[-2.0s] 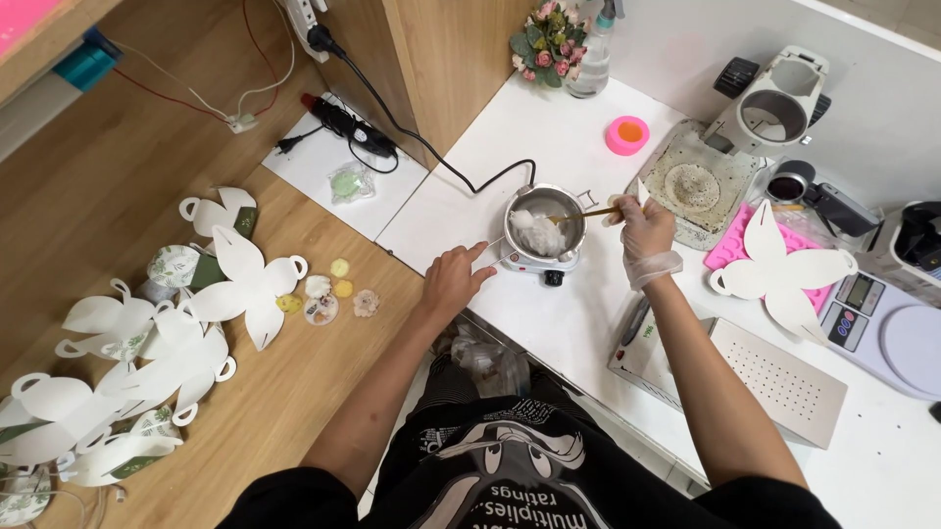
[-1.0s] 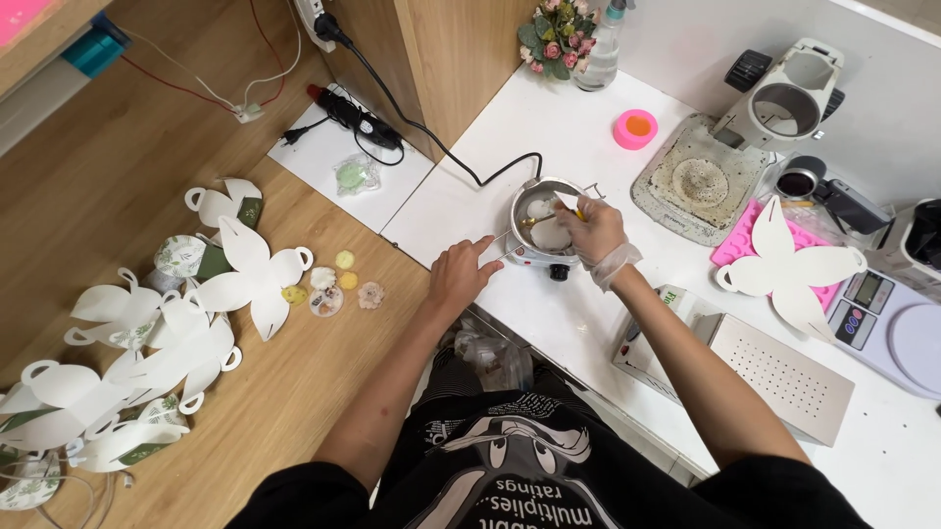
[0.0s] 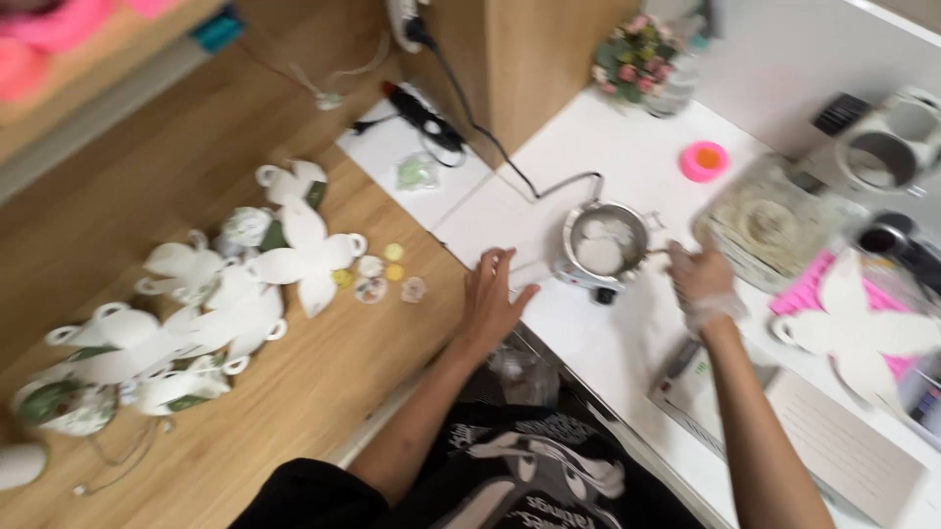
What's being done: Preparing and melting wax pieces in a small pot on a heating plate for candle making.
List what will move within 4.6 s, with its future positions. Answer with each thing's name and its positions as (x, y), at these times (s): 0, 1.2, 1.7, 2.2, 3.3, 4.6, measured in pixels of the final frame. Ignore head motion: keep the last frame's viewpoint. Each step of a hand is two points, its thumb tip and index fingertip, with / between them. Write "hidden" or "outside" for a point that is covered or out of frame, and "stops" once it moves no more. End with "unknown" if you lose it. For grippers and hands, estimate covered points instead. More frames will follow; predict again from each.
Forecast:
gold stirring spoon: (647, 254) (654, 234) stops
round wax disc with seashells: (369, 289) (369, 289) (369, 289) (369, 289) (377, 264) (622, 343)
pale yellow wax flower: (394, 253) (401, 238) (384, 237) (390, 304) (387, 314) (387, 314)
small white pointed tube: (704, 238) (697, 339) (701, 344) (682, 349) (663, 341) (718, 331)
left hand: (534, 291)/(509, 253) (402, 248)/(400, 225) (394, 244)/(388, 230) (398, 310)/(389, 294) (382, 269)/(370, 258) (573, 347)/(598, 327)
right hand: (674, 242)/(706, 225) (685, 344)/(694, 338) (686, 351)/(699, 357) (669, 356)/(680, 353) (649, 351)/(660, 342) (678, 314)/(662, 322)

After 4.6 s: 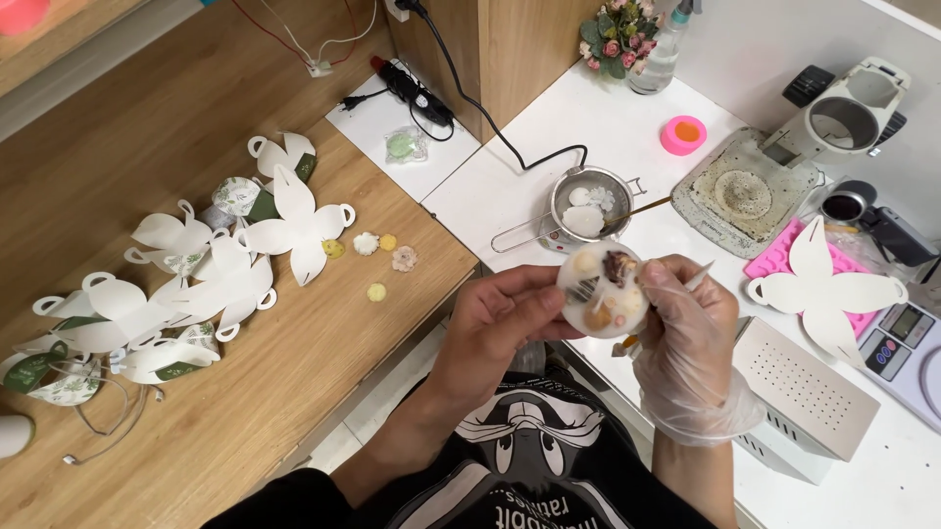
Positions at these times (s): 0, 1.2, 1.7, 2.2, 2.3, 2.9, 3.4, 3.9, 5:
gold stirring spoon: (638, 210) (638, 210) (638, 210) (638, 210) (638, 210) (638, 210) (633, 210) (625, 183) (602, 208)
round wax disc with seashells: (603, 289) (590, 281) (590, 265) (584, 185) (584, 187) (582, 195) (582, 192) (582, 192) hidden
small white pointed tube: (694, 281) (686, 288) (697, 284) (774, 315) (776, 315) (772, 310) (674, 196) (648, 175) (618, 199)
left hand: (555, 294)/(580, 278) (546, 282)/(565, 268) (555, 264)/(567, 249) (569, 182)/(571, 184) (572, 185)/(572, 189) (569, 190)/(567, 182) (514, 251)/(504, 230) (534, 255)/(533, 223) (533, 255)/(529, 224)
right hand: (656, 265)/(642, 275) (649, 276)/(637, 281) (665, 271)/(650, 274) (745, 301)/(727, 300) (746, 300)/(726, 300) (740, 297)/(723, 295) (654, 198)/(676, 190) (641, 176)/(639, 178) (612, 204)/(612, 195)

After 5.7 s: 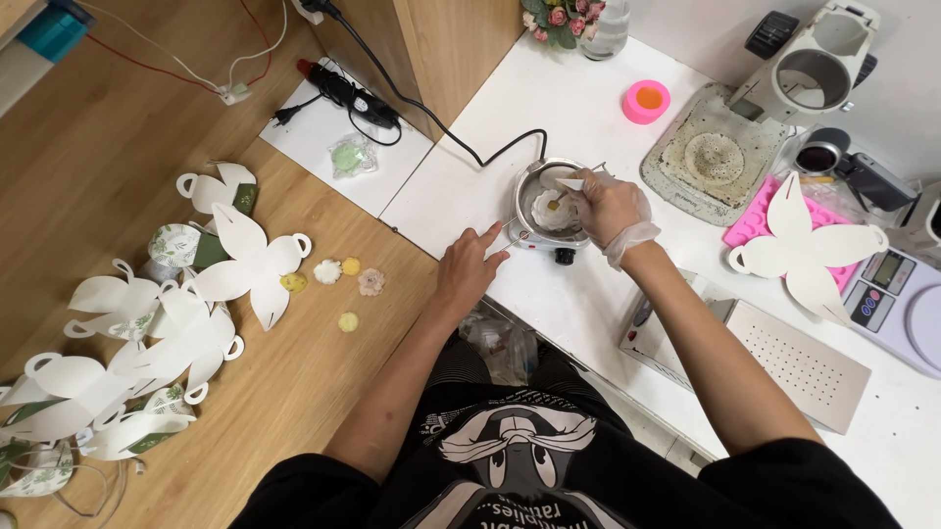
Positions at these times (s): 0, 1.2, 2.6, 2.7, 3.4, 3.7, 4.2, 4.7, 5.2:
small white pointed tube: (572, 184) (576, 196) (565, 181) (566, 176) (574, 188) (578, 191) (594, 182) (594, 184) (605, 185)
right hand: (572, 194)/(566, 184) (581, 204)/(572, 189) (574, 196)/(569, 183) (573, 192)/(576, 185) (574, 201)/(572, 192) (578, 202)/(575, 194) (579, 197)/(573, 188) (588, 193)/(582, 187) (592, 191)/(593, 208)

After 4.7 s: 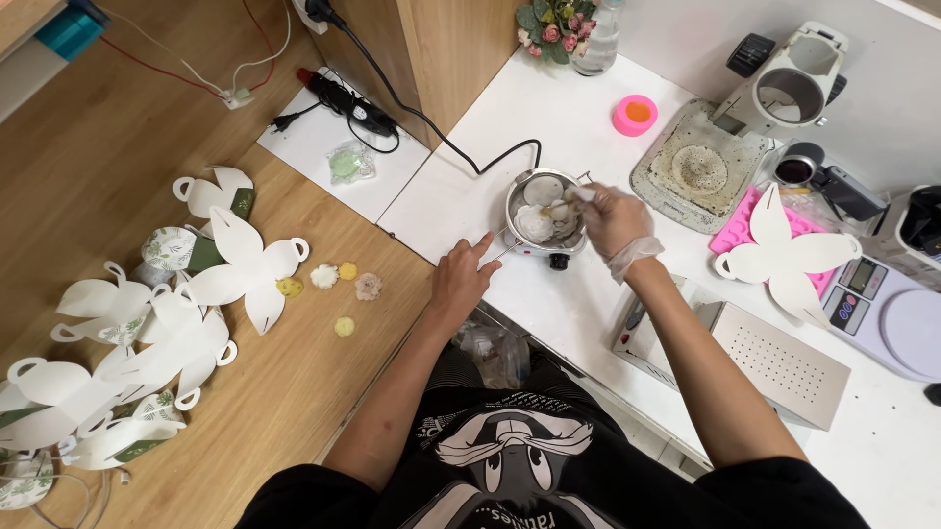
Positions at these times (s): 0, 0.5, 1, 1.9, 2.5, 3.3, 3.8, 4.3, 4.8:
gold stirring spoon: (565, 204) (562, 219) (554, 208) (552, 216) (582, 200) (584, 214) (573, 220) (561, 223) (548, 226)
small white pointed tube: (584, 193) (594, 194) (570, 192) (569, 200) (604, 190) (642, 198) (627, 205) (583, 214) (567, 220)
right hand: (578, 202)/(573, 195) (582, 200)/(583, 217) (570, 200)/(567, 198) (566, 218)/(559, 210) (598, 199)/(595, 191) (623, 200)/(615, 205) (612, 205)/(600, 211) (580, 221)/(575, 213) (565, 231)/(555, 219)

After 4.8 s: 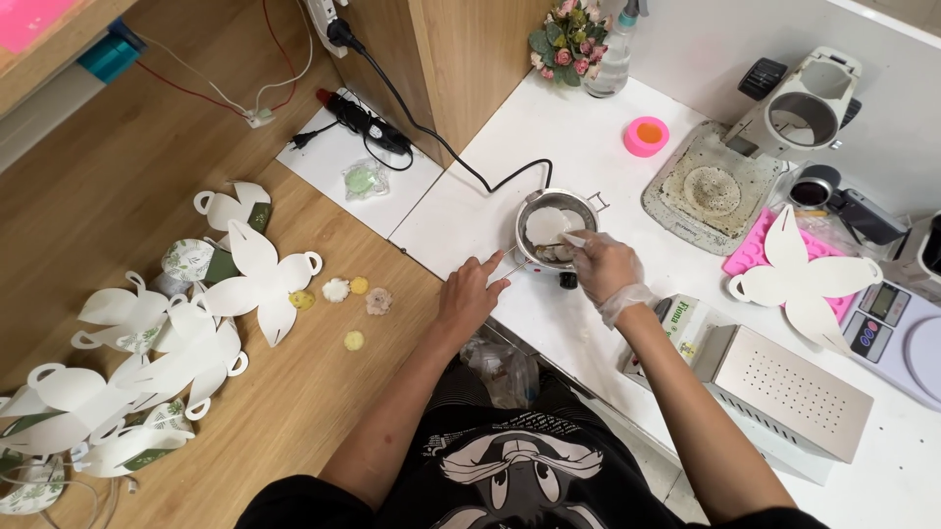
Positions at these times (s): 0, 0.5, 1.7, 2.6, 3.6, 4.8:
gold stirring spoon: (556, 245) (564, 244) (557, 257) (558, 245) (558, 251) (575, 242)
small white pointed tube: (575, 240) (583, 246) (551, 273) (579, 252) (574, 256) (587, 244)
right hand: (573, 250)/(563, 238) (581, 253)/(572, 240) (572, 278)/(552, 261) (581, 257)/(571, 246) (575, 263)/(567, 249) (587, 250)/(581, 240)

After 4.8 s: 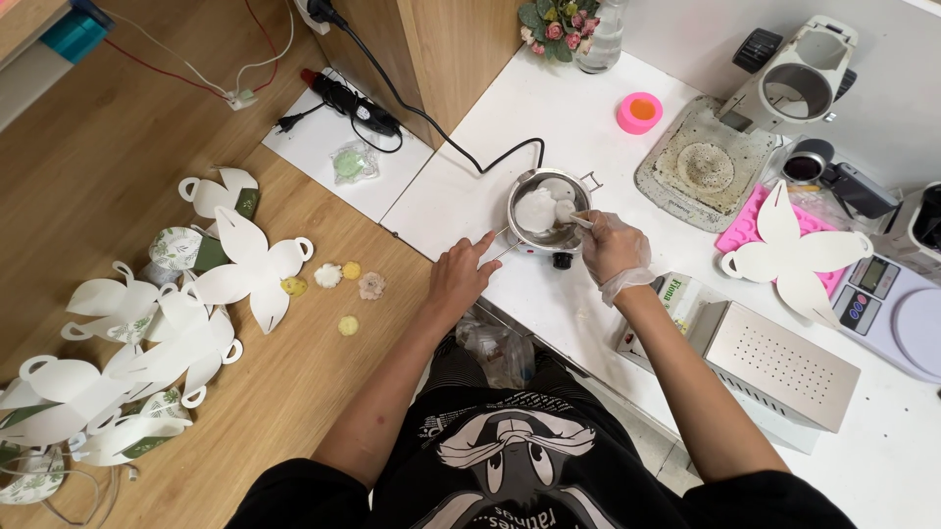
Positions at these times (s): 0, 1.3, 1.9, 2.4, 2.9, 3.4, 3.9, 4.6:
small white pointed tube: (581, 222) (601, 204) (591, 208) (586, 217) (591, 213) (582, 213) (579, 213) (572, 211)
right hand: (581, 227)/(575, 217) (597, 213)/(589, 205) (596, 214)/(592, 209) (587, 224)/(581, 214) (594, 220)/(590, 211) (584, 224)/(583, 216) (578, 220)/(580, 213) (573, 217)/(570, 211)

